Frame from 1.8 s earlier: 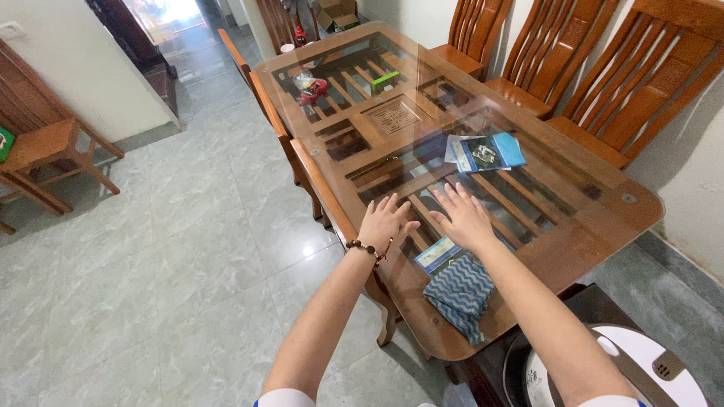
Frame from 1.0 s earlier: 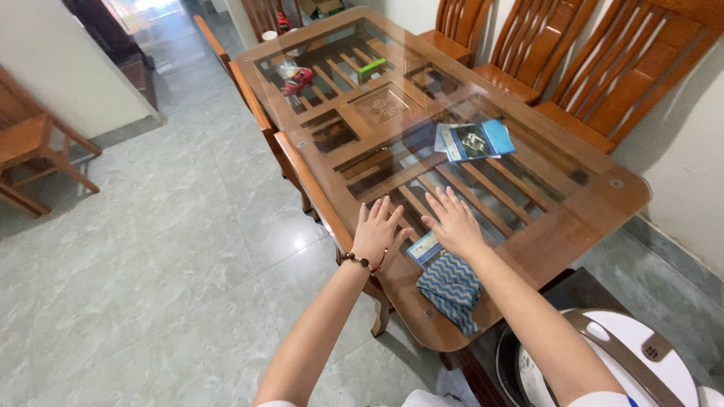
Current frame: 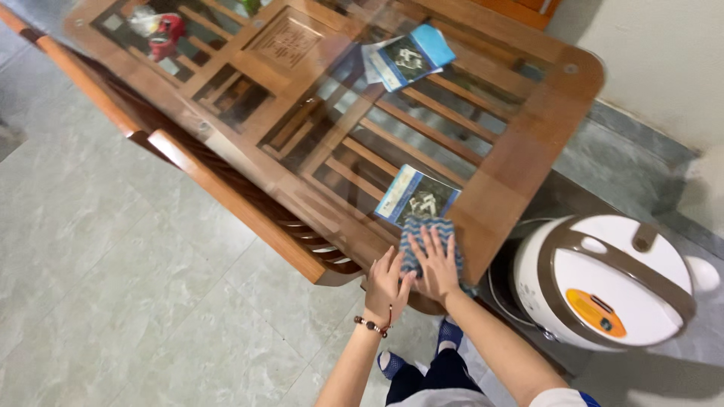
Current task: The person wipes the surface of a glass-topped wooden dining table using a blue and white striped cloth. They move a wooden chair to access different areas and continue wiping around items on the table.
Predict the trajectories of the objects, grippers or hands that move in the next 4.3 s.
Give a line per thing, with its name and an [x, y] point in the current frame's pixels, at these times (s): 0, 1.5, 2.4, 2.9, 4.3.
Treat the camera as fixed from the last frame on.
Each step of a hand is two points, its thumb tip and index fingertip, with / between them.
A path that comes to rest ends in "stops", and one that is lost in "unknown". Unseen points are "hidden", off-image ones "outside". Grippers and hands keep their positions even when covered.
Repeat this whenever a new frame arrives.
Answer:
blue and white zigzag cloth: [430, 251] [569, 89] [421, 249] [429, 210] [466, 126]
left hand: [411, 275]/[401, 253] [515, 133]/[511, 114] [423, 249]/[411, 230] [442, 228]/[421, 207] [463, 154]/[454, 132]
right hand: [406, 273]/[411, 234] [539, 105]/[555, 84] [401, 271]/[401, 243] [424, 244]/[406, 218] [444, 159]/[447, 132]

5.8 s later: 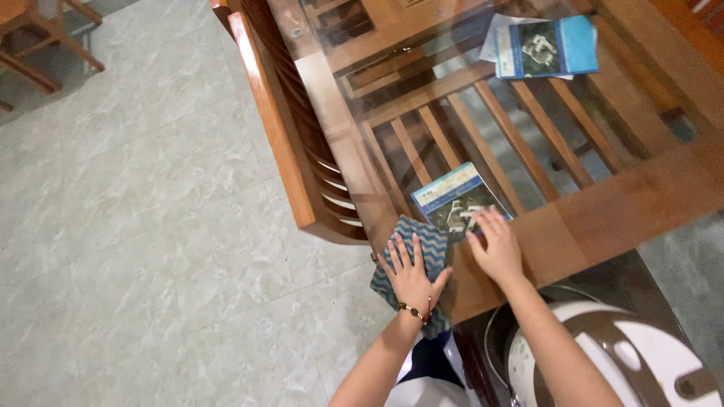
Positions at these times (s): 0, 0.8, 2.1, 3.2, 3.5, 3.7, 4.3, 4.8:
blue and white zigzag cloth: [409, 267] [359, 120] [414, 80] [395, 42] [645, 21] outside [409, 73] [413, 24]
left hand: [447, 271]/[413, 239] [372, 132]/[343, 114] [438, 137]/[414, 109] [389, 97]/[385, 85] [452, 109]/[448, 96] [477, 115]/[474, 103] [431, 105]/[425, 88] [423, 75]/[418, 64]
right hand: [467, 233]/[470, 215] [525, 151]/[545, 123] [389, 149]/[384, 121] [378, 102]/[372, 74] [621, 93]/[640, 76] [718, 129]/outside [385, 152]/[387, 125] [392, 77]/[387, 51]

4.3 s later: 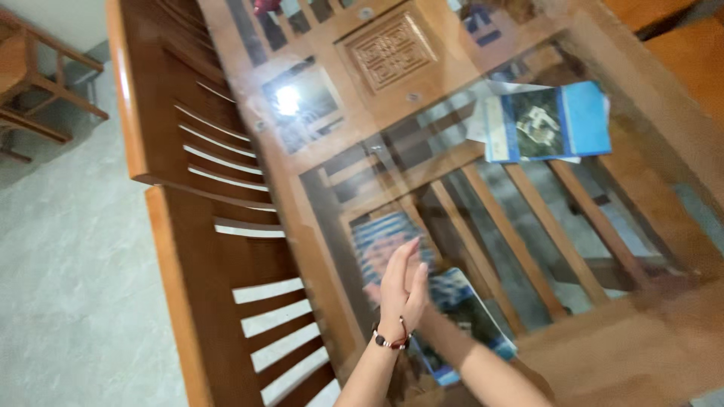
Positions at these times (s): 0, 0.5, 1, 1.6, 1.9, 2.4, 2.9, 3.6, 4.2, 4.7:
blue and white zigzag cloth: [388, 249] [398, 151] outside [585, 349] [427, 355] [395, 381] [369, 313] [313, 194] [297, 171] [297, 171]
wooden slat-back chair: [238, 300] [238, 300] [238, 300] [238, 300] [238, 300] [238, 300] [238, 300] [238, 300] [238, 300] [333, 292]
left hand: [423, 267]/[415, 241] [415, 202]/[409, 185] [495, 244]/[495, 218] [463, 338]/[462, 303] [394, 387]/[383, 353] outside/[246, 358] [329, 278]/[338, 258] [282, 138]/[294, 123] [167, 182]/[197, 152] [282, 187]/[296, 172]
right hand: [375, 285]/[376, 251] [383, 173]/[375, 145] outside [527, 331]/[547, 303] [393, 370]/[394, 334] [364, 378]/[368, 332] [349, 321]/[371, 282] [297, 209]/[323, 171] [323, 225]/[343, 221] [349, 405]/[381, 406]

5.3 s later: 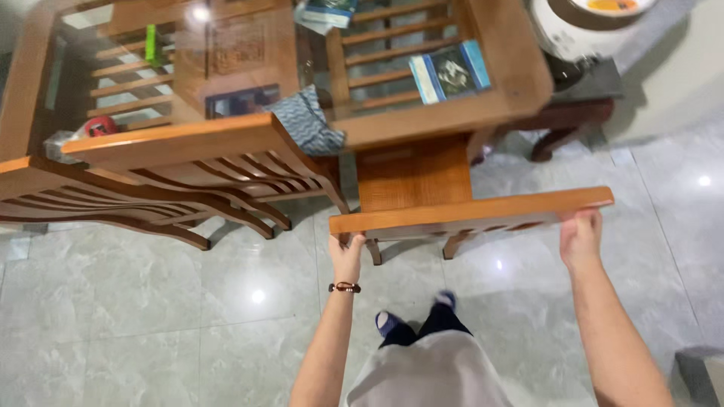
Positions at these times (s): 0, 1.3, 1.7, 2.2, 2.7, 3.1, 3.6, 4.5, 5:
wooden slat-back chair: [452, 220] [564, 328] [454, 208] stops
wooden slat-back chair: [209, 164] [209, 164] [209, 164] [209, 164] [246, 165] [249, 198] [229, 320] outside [274, 310]
left hand: [364, 239]/[354, 228] outside outside/[251, 398] [204, 270]/[199, 254] [184, 169]/[177, 164] [194, 207]/[196, 200] [170, 309]/[177, 300] outside [257, 364]/[236, 329]
right hand: [574, 211]/[580, 212] outside [407, 331]/[407, 309] [312, 216]/[318, 201] [342, 157]/[358, 154] [352, 181]/[360, 175] [347, 298]/[359, 279] outside outside

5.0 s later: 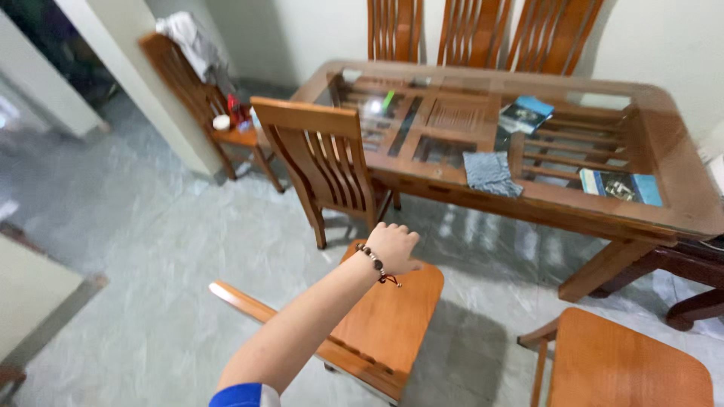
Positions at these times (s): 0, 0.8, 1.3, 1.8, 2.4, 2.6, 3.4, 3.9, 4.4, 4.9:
blue and white zigzag cloth: [490, 173] [490, 173] [476, 150] [463, 159] [339, 143] [330, 141] [524, 179] [581, 188] [396, 130] [325, 134]
left hand: [421, 272]/[409, 245] [427, 158]/[418, 145] [476, 156]/[462, 142] [478, 160]/[471, 145] [346, 147]/[332, 138] [333, 144]/[320, 138] [537, 185]/[533, 164] [582, 185]/[583, 170] [404, 137]/[396, 122] [330, 139]/[318, 129]
right hand: [488, 343]/[508, 318] [479, 169]/[480, 154] [493, 157]/[492, 145] [476, 130]/[475, 120] [433, 111]/[433, 102] [425, 112]/[424, 102] [559, 154]/[561, 145] [578, 179]/[583, 173] [409, 129]/[407, 121] [408, 118]/[406, 112]

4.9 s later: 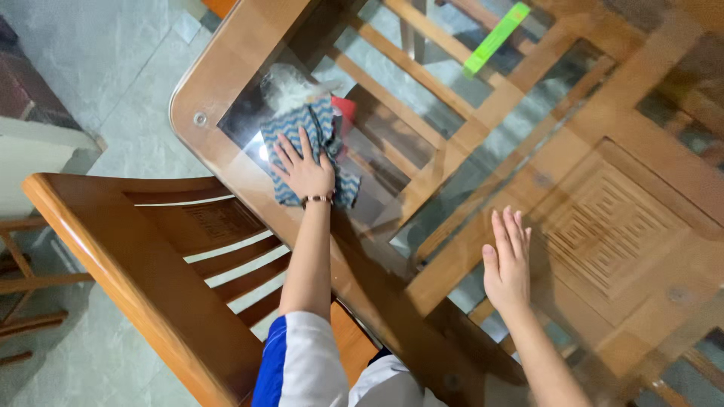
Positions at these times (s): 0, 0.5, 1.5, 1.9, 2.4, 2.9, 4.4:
blue and white zigzag cloth: [308, 153] [484, 316] [619, 192] [722, 64] [628, 194] [519, 370] outside
left hand: [322, 154]/[300, 126] [498, 333]/[499, 294] [605, 217]/[638, 189] [713, 83]/outside [615, 214]/[654, 192] [507, 382]/[536, 371] outside
right hand: [485, 243]/[494, 212] [635, 384]/[660, 359] [604, 203]/[643, 172] [723, 63]/outside [623, 199]/[659, 173] [511, 386]/[545, 362] outside

